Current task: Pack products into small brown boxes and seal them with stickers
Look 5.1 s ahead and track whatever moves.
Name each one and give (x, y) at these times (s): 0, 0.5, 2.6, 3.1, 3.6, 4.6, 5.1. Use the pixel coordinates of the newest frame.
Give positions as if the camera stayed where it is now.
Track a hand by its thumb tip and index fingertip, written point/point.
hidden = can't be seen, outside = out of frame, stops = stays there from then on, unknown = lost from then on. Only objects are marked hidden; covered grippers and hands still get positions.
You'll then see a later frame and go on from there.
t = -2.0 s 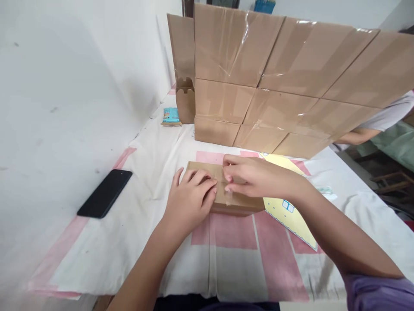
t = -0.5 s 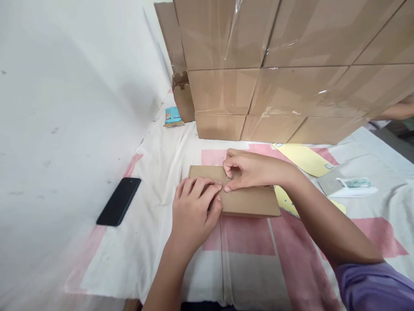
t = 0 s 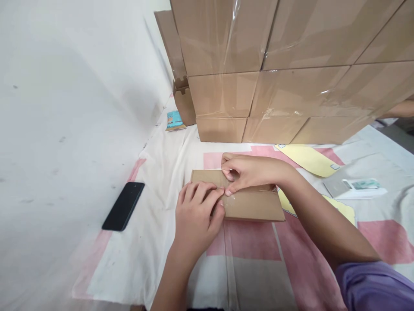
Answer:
small brown cardboard box: (236, 195) (237, 195) outside outside hidden hidden hidden
small brown cardboard box: (185, 105) (185, 105) (185, 105) (185, 105) (185, 105) (151, 133) (259, 201)
blue snack packet: (175, 121) (175, 121) (175, 121) (175, 121) (175, 121) (172, 189) (191, 177)
left hand: (219, 200)/(225, 192) (231, 211)/(232, 201) unknown
right hand: (226, 195)/(235, 181) (227, 194)/(235, 181) outside (360, 132)/(400, 112) (174, 125)/(176, 108) (201, 160)/(202, 148) (326, 213)/(336, 196)

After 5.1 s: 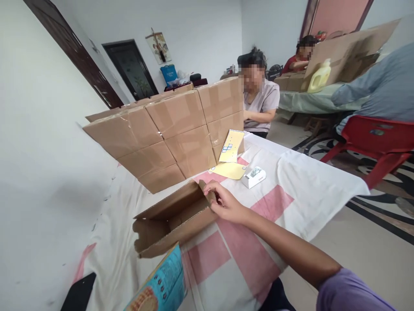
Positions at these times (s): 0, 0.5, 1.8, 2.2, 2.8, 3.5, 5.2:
small brown cardboard box: (175, 221) (181, 229) (187, 238) (184, 223) (179, 215) (179, 205) hidden
blue snack packet: (129, 233) (140, 208) (188, 215) (191, 223) (187, 219) (185, 204) (185, 204)
yellow card with blue squares: (232, 146) (232, 146) (232, 146) (232, 146) (232, 146) (246, 152) (246, 162)
right hand: (213, 206)/(205, 196) (216, 209)/(210, 198) (218, 210)/(210, 203) (218, 210)/(210, 203) (216, 212)/(209, 206) (244, 147)/(245, 146) (241, 162)/(238, 157)

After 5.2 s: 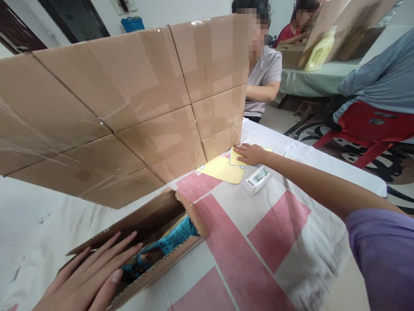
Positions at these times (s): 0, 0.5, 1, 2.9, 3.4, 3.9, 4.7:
small brown cardboard box: hidden hidden (141, 248) hidden hidden (147, 248) (150, 244)
yellow card with blue squares: (245, 157) (250, 160) (251, 159) (252, 158) (253, 158) (258, 161) (258, 161)
curved yellow paper cutout: (222, 169) (222, 169) (222, 169) (222, 169) (222, 169) (217, 174) (267, 140)
right hand: (238, 159)/(233, 151) (237, 159)/(235, 151) (238, 154)/(235, 151) (237, 155)/(235, 151) (236, 155)/(233, 151) (212, 162)/(213, 160) (270, 134)/(272, 136)

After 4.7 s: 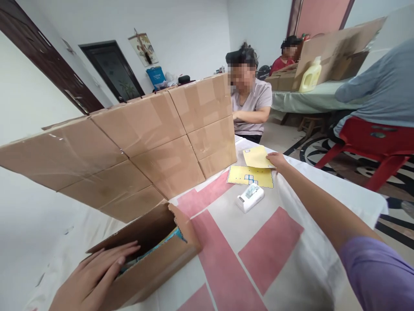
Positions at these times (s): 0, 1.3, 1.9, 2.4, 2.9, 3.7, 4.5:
small brown cardboard box: (148, 253) (129, 287) (134, 285) (140, 298) (146, 290) (163, 265) (153, 261)
curved yellow paper cutout: (257, 157) (242, 196) (242, 196) (242, 196) hidden hidden hidden
white tape dispenser: (250, 197) (250, 197) (250, 197) (250, 197) (250, 197) (250, 197) (248, 210)
left hand: (119, 263)/(134, 247) (116, 295)/(133, 275) (116, 288)/(131, 267) outside/(139, 310) (142, 283)/(150, 262) (171, 280)/(159, 249) (252, 244)/(251, 225)
right hand: (262, 152)/(264, 154) (210, 255)/(194, 219) (185, 290)/(181, 220) (197, 298)/(183, 235) (189, 298)/(177, 250) (196, 250)/(195, 235) (249, 184)/(246, 200)

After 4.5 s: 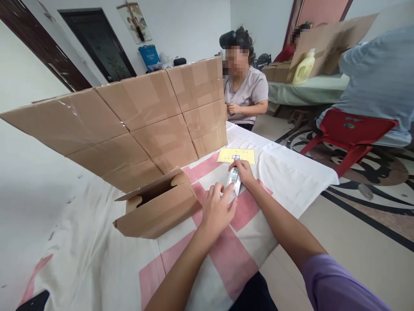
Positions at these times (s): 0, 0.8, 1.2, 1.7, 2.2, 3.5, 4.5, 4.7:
white tape dispenser: (233, 181) (228, 190) (227, 190) (226, 188) (227, 188) (228, 190) (224, 187) (224, 187)
piece of clear tape: hidden hidden hidden hidden hidden (225, 208) (210, 221) (207, 224)
left hand: (232, 199)/(233, 186) (226, 195)/(226, 196) (230, 197)/(227, 201) (229, 202)/(226, 207) (229, 199)/(223, 206) (226, 199)/(227, 206) (205, 223)/(210, 230) (204, 224)/(210, 230)
right hand: (235, 158)/(231, 171) (227, 165)/(221, 180) (227, 166)/(221, 180) (228, 163)/(222, 179) (228, 162)/(222, 178) (226, 163)/(222, 177) (213, 210)/(212, 221) (205, 221)/(209, 225)

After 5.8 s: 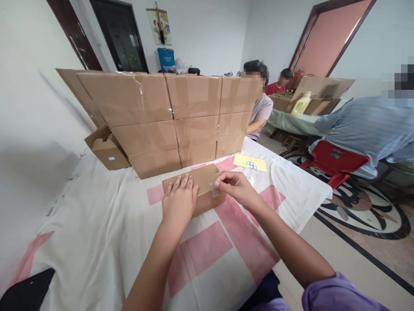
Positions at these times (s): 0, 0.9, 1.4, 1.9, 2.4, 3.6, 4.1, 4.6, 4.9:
piece of clear tape: (215, 189) (198, 180) (194, 181) (195, 182) (194, 183) (197, 181) (195, 181) stops
left hand: (195, 186)/(191, 178) (201, 197)/(193, 178) (201, 197)/(192, 177) (201, 197)/(192, 178) (199, 198)/(192, 179) (197, 198)/(197, 186) stops
right hand: (212, 183)/(216, 186) (196, 177)/(197, 175) (194, 179)/(196, 177) (195, 181)/(195, 179) (197, 184)/(196, 179) (200, 185)/(197, 179) (197, 179)/(194, 175) (193, 175)/(193, 174) (193, 175)/(195, 175)

